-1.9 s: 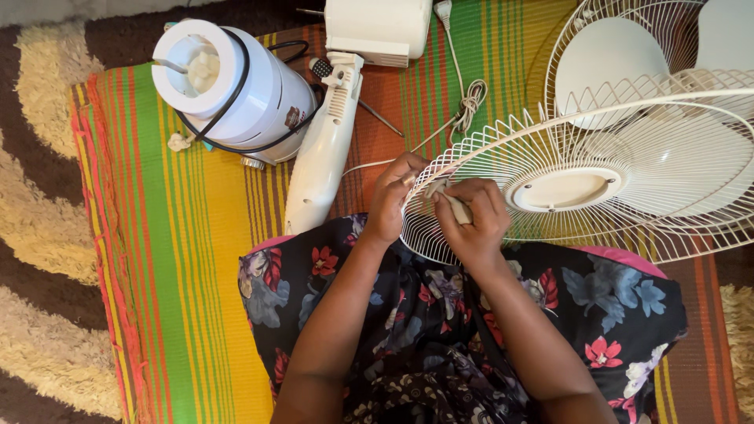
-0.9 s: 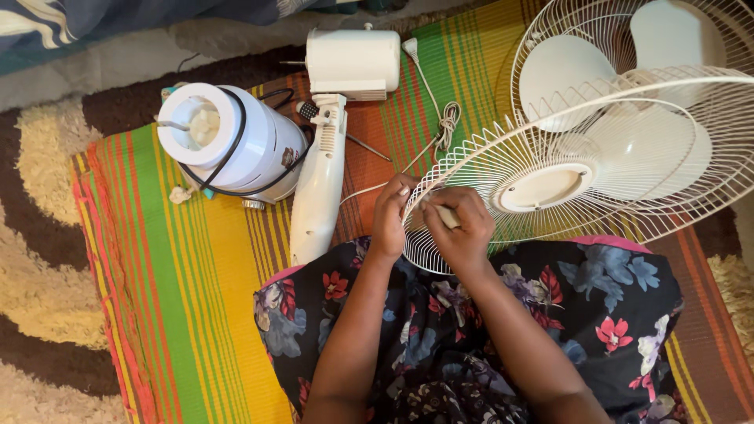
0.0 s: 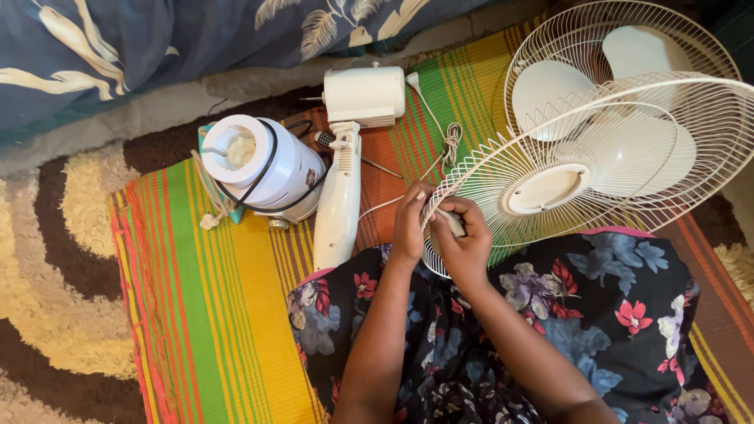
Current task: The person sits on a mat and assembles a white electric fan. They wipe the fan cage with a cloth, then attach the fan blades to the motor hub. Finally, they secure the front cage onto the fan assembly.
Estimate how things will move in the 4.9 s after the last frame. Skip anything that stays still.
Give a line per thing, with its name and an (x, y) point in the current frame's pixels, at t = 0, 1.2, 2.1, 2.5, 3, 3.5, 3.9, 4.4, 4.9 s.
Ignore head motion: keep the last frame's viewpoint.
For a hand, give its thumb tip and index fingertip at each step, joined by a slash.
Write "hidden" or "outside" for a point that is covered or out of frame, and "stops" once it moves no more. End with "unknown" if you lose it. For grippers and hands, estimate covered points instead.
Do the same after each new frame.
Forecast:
white wire front fan cage: (547, 184) (545, 189) (530, 175) (521, 176) (517, 172) (523, 152) (520, 151) (545, 120) (600, 119)
small off-white cloth: (451, 221) (479, 215) (638, 197) (695, 316) (703, 321) hidden hidden hidden hidden
left hand: (420, 193)/(439, 198) (433, 210)/(437, 184) (423, 201)/(416, 185) (414, 202)/(403, 194) (404, 213)/(400, 201) (422, 205)/(412, 185) (433, 184)/(422, 179) (490, 221)/(477, 195) (568, 403)/(594, 385)
right hand: (435, 216)/(443, 207) (469, 203)/(477, 204) (633, 183)/(647, 183) (726, 297)/(733, 295) (693, 311)/(724, 308) (696, 324)/(714, 320) (510, 296)/(513, 258) (565, 213)/(565, 210) (589, 202)/(584, 196)

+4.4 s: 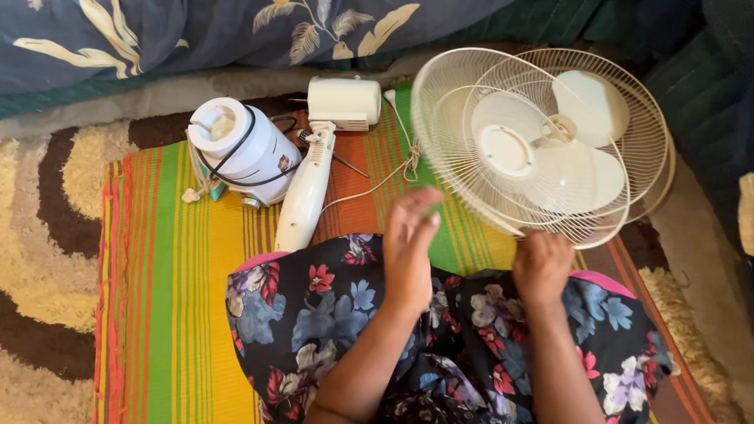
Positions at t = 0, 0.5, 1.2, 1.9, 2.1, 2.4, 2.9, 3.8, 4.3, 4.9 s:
white wire front fan cage: (510, 150) (567, 161) (569, 178) (574, 174) (568, 169) (565, 169) (572, 168) (520, 147) (407, 152) (394, 169)
white fan body with motor: (318, 151) (318, 151) (318, 151) (318, 152) (324, 155) (334, 171) (375, 218) (371, 252) (366, 258) (379, 264)
left hand: (437, 223)/(428, 198) (457, 368)/(479, 345) (310, 121)/(301, 115) (333, 162)/(310, 142) (338, 167)/(316, 148) (350, 177)/(331, 151) (386, 232)/(383, 211) (404, 282)/(402, 230) (414, 281)/(406, 246) (426, 290)/(414, 244)
right hand: (526, 241)/(526, 237) (553, 236)/(548, 230) (509, 251)/(521, 246) (633, 244)/(660, 240) (620, 238)/(617, 225) (611, 233)/(600, 223) (612, 243)/(609, 234) (582, 213)/(576, 202) (461, 184)/(460, 181) (542, 266)/(551, 253)

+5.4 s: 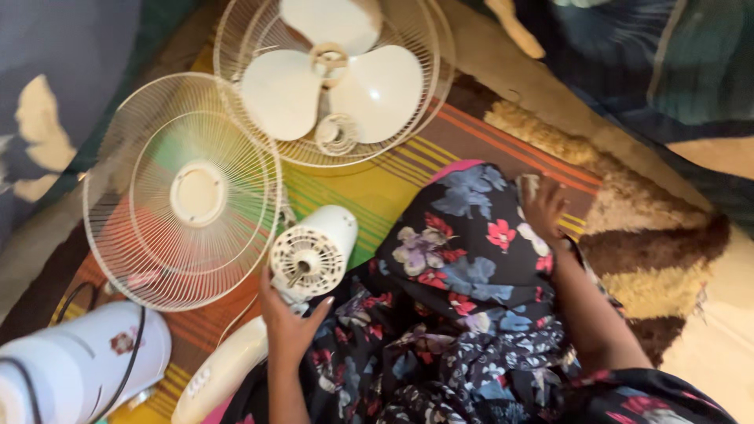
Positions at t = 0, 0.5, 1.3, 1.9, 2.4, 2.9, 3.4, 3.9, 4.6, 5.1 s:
small off-white cloth: (528, 188) (563, 144) (261, 275) (288, 255) (259, 260) (262, 259) (296, 279) (299, 290) (309, 266) (305, 310)
white fan body with motor: (273, 316) (283, 314) (236, 344) (236, 349) stops
left hand: (329, 300)/(264, 264) (333, 299)/(268, 274) (313, 298)/(244, 278) (321, 303)/(251, 277) (324, 304)/(254, 277) stops
right hand: (525, 182)/(525, 161) (547, 154)/(573, 133) (259, 263)/(226, 256) (274, 229)/(256, 228) (277, 268)/(252, 262) (283, 273)/(255, 265) (310, 290)/(271, 275) (315, 298)/(291, 299) (308, 269)/(292, 264) (312, 308)/(290, 310)

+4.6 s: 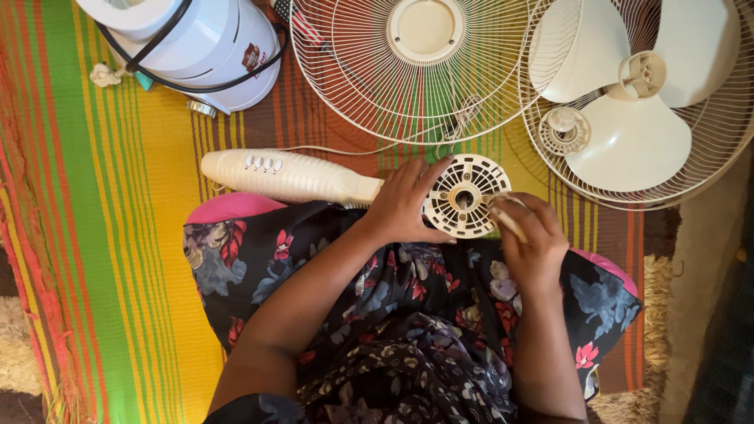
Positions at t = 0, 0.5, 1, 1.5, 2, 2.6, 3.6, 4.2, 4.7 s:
small off-white cloth: (507, 218) (465, 241) (504, 233) (472, 227) (440, 245) (420, 233) (415, 212) (441, 244) (428, 224)
left hand: (450, 238)/(449, 156) (450, 239)/(449, 157) (451, 241)/(449, 156) (449, 238)/(442, 155) (437, 259)/(445, 222) (416, 246)/(427, 213) (428, 226)/(409, 200) (435, 242)/(449, 229) (432, 221)/(433, 215)
right hand: (498, 215)/(500, 200) (467, 243)/(457, 228) (507, 228)/(498, 215) (476, 240)/(466, 220) (444, 248)/(439, 229) (417, 256)/(424, 245) (470, 191)/(473, 183) stops

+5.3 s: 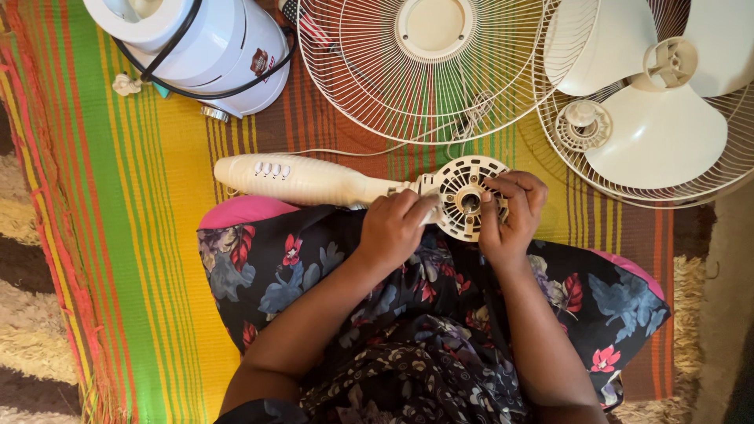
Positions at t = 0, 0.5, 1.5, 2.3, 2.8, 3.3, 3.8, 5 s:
small off-white cloth: (429, 210) (431, 214) (426, 202) (442, 195) (441, 183) (444, 181) (453, 172) (454, 183)
left hand: (423, 213)/(433, 203) (431, 211)/(439, 204) (420, 207)/(433, 196) (437, 200)/(453, 187) (433, 187)/(447, 170) (443, 186)/(454, 169) (449, 179)/(463, 163) (459, 193)/(459, 171)
right hand: (488, 192)/(490, 184) (487, 193)/(489, 184) (491, 193)/(491, 185) (492, 194)/(489, 186) (494, 194)/(492, 185) (493, 195)/(492, 185) (495, 195)/(511, 180) (497, 199)/(538, 177)

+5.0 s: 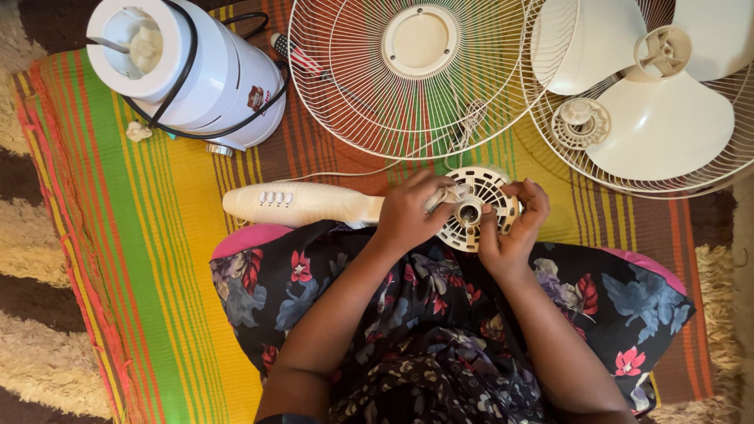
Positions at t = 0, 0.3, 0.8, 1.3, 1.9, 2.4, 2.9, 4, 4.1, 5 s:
small off-white cloth: (445, 196) (432, 186) (433, 198) (434, 202) (424, 195) (431, 206) (428, 202) (430, 204) (437, 209) (418, 197)
left hand: (451, 205)/(449, 184) (441, 188)/(437, 172) (443, 203)/(438, 189) (443, 211)/(437, 198) (439, 203)/(428, 199) (444, 216)/(435, 204) (444, 211)/(437, 197) (441, 215)/(438, 200) (447, 218)/(443, 203) (428, 205)/(424, 189)

